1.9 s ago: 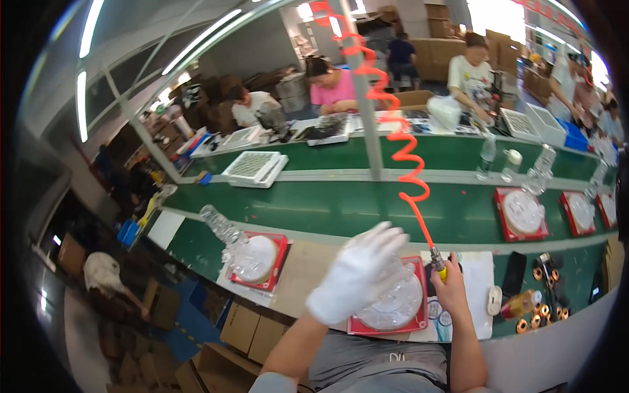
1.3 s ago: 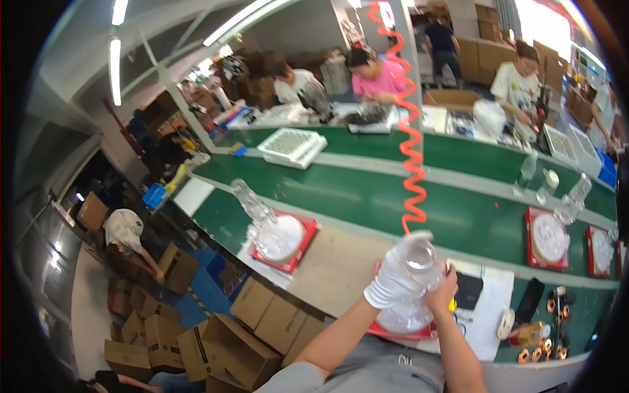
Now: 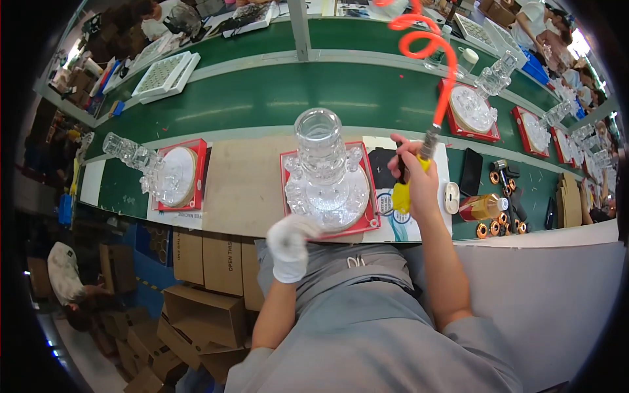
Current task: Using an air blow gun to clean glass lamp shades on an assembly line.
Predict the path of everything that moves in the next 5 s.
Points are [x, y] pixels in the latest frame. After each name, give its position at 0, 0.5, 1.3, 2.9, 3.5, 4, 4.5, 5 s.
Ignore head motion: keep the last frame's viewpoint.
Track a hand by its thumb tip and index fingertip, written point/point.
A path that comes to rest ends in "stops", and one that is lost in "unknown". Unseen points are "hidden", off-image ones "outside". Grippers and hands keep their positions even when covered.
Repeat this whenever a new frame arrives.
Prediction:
yellow air blow gun with orange coiled hose: [407, 185] [370, 218] [402, 162] [419, 189] [367, 190] [385, 210] hidden hidden
clear glass lamp on red square base: [325, 179] [330, 181] [334, 183] [166, 166] [165, 159] stops
left hand: [309, 229]/[310, 229] [296, 223]/[285, 214] [296, 225]/[287, 216] [175, 205]/[174, 205] [238, 206]/[225, 197] [306, 148]/[293, 141] [312, 155]/[303, 153] [262, 174]/[261, 177]
right hand: [400, 154]/[399, 154] [366, 207]/[364, 196] [403, 147]/[405, 140] [400, 188]/[406, 170] [351, 188]/[353, 180] [377, 208]/[376, 196] [349, 172]/[350, 148] [318, 183]/[320, 172]

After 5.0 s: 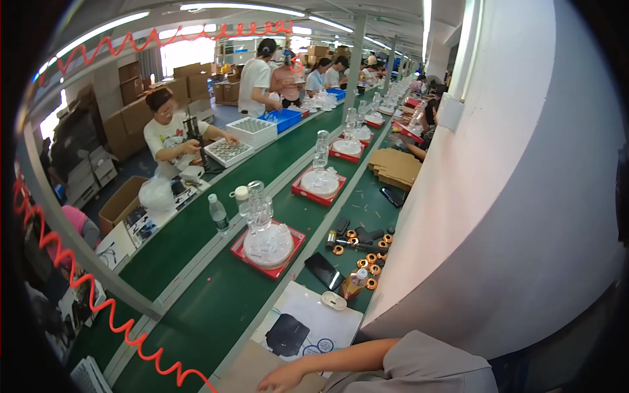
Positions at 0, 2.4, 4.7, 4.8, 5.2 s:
right hand: outside/[263, 389] [459, 110]/[464, 98] unknown

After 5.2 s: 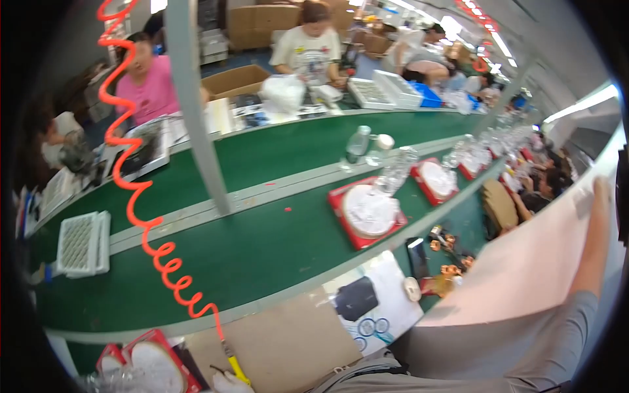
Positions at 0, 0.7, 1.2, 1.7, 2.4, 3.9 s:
yellow air blow gun with orange coiled hose: [237, 367] [229, 367] [221, 370] [224, 371] [233, 367] [230, 366]
left hand: [225, 373]/[221, 373] [220, 370]/[206, 365] [211, 371]/[200, 368] [214, 376]/[210, 375] [227, 373]/[223, 374] [222, 370]/[217, 370]
right hand: [599, 174]/[599, 176] [559, 182]/[563, 180] [467, 268]/[466, 266] [447, 283]/[449, 284] [416, 220]/[419, 216] [283, 332]/[280, 327]

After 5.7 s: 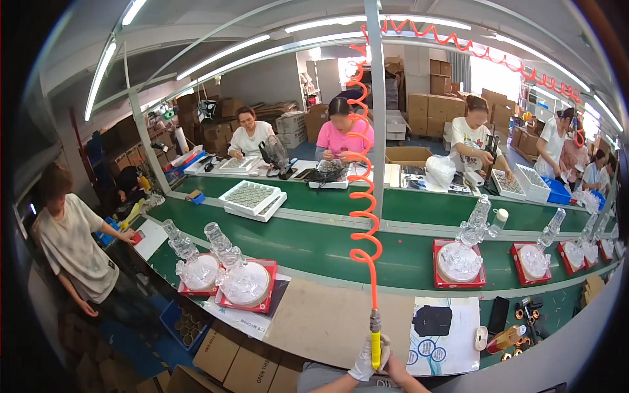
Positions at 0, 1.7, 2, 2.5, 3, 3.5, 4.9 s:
yellow air blow gun with orange coiled hose: [375, 347] [360, 342] [341, 336] [334, 340] [322, 340] [331, 342] [316, 319]
left hand: [369, 338]/[390, 341] [368, 340]/[359, 320] [342, 338]/[326, 321] [334, 342]/[317, 325] [332, 342]/[321, 326] [348, 344]/[343, 325] [320, 323]/[310, 320]
right hand: [389, 351]/[380, 352] [368, 345]/[379, 327] [367, 351]/[380, 331] [365, 377]/[378, 356] [379, 365]/[381, 361] [406, 361]/[407, 353] [412, 359]/[414, 360]

